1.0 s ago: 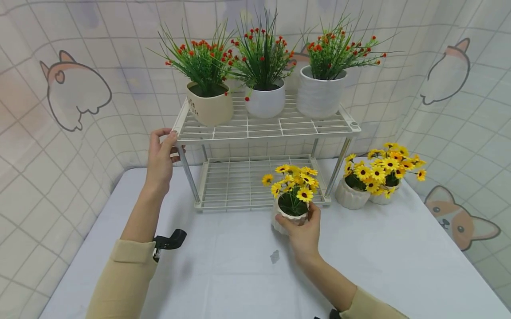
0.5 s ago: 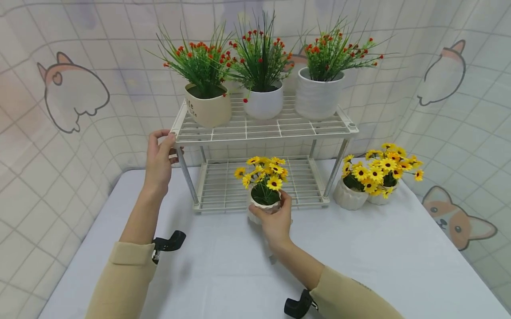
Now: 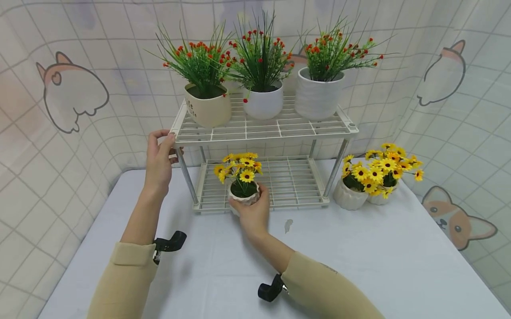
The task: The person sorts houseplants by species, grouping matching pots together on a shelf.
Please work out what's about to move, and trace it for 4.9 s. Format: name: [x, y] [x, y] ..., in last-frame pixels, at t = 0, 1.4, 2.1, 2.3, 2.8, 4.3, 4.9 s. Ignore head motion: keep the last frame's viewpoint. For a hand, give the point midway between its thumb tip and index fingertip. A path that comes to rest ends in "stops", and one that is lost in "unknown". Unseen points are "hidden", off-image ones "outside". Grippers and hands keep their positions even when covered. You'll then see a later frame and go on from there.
white pot of yellow daisies: [243, 189] [220, 176] stops
right hand: [243, 189] [223, 180] [228, 185] [233, 188] [251, 191] [352, 193] [356, 184]

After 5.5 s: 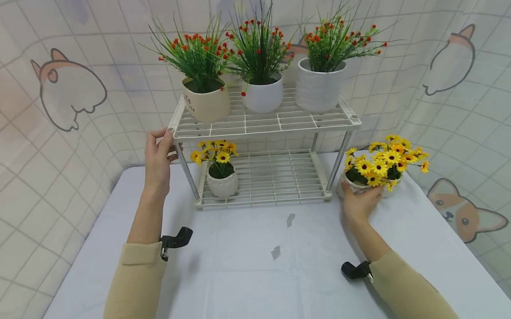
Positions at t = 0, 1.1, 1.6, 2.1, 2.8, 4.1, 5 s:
white pot of yellow daisies: [358, 178] [359, 191] [358, 200] [335, 201] [291, 187] [264, 170] [263, 170]
right hand: [360, 178] [355, 190] [355, 198] [333, 198] [289, 185] [264, 172] [285, 187]

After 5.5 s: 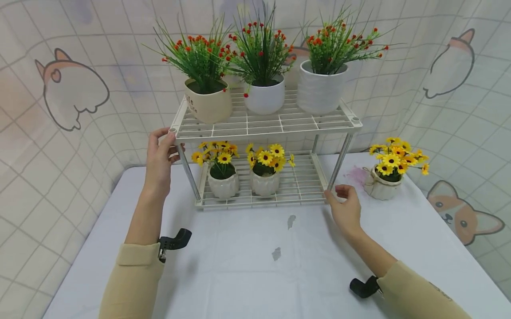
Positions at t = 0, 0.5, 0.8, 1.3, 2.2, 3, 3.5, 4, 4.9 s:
cream pot of yellow and orange daisies: [389, 173] [389, 173] [389, 172] [389, 171] [390, 172] [388, 176] [375, 182] [355, 188] [313, 176]
right hand: [328, 188] [374, 181] [381, 181] [381, 177] [382, 175] [378, 181] [366, 185] [345, 193] [309, 180]

